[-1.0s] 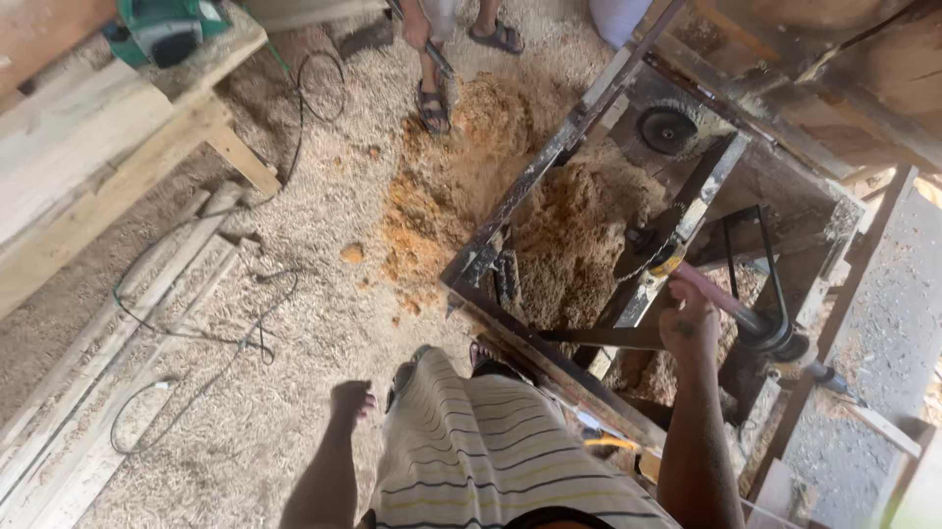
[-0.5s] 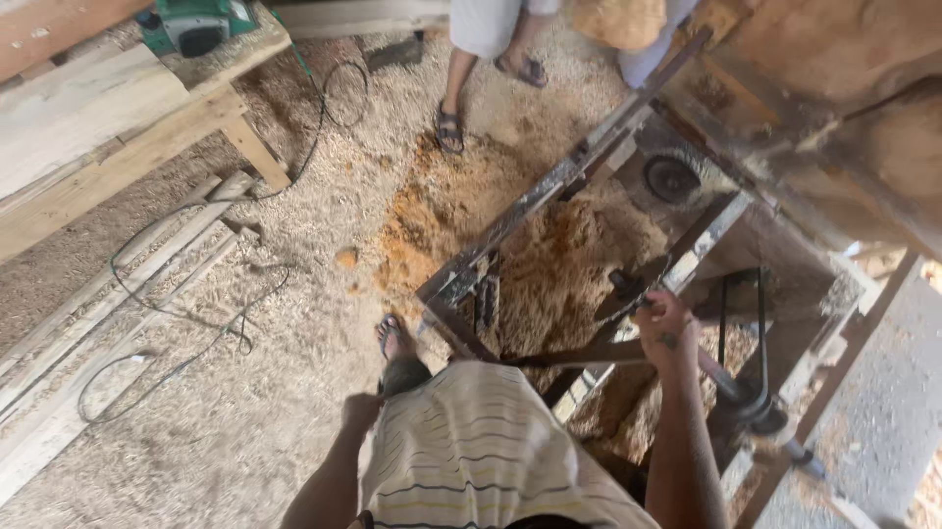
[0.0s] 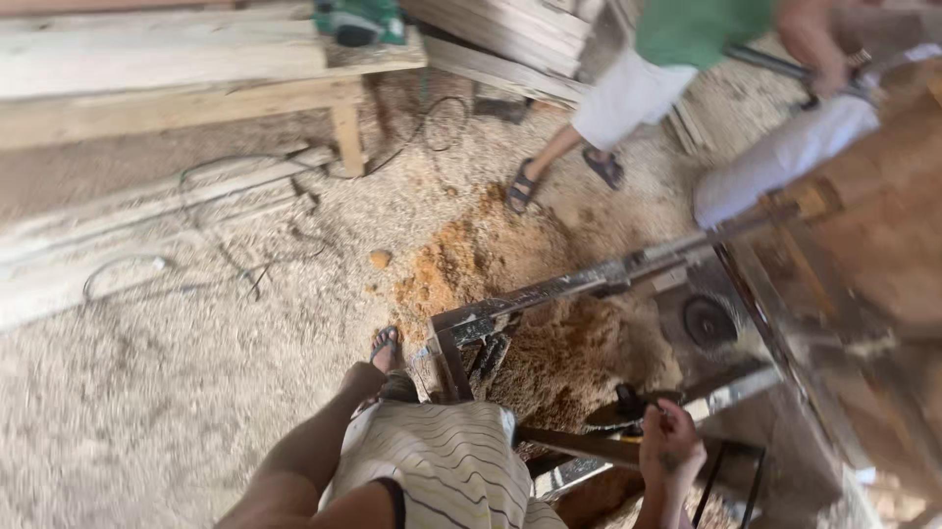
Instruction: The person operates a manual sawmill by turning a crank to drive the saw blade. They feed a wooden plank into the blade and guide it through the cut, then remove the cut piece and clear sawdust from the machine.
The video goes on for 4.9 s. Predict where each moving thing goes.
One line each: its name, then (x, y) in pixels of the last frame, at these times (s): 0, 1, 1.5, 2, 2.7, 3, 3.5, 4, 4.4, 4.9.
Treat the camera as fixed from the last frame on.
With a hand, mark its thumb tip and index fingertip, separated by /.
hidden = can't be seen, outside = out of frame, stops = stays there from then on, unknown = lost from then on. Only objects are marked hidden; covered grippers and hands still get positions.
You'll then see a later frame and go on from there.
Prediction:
left hand: (378, 393)/(379, 388) (377, 385)/(372, 394) (367, 403)/(362, 404) (377, 402)/(375, 404) (387, 399)/(385, 403) (388, 394)/(387, 397) (543, 429)/(542, 439) (551, 470)/(540, 488) (543, 457)/(525, 466) (549, 475)/(542, 492)
right hand: (651, 407)/(664, 401) (622, 456)/(625, 448) (619, 480)/(625, 471) (610, 483)/(611, 468) (628, 500)/(629, 468) (637, 491)/(638, 465) (561, 458)/(569, 427) (528, 471)/(561, 432) (545, 468)/(566, 439) (547, 480)/(557, 435)

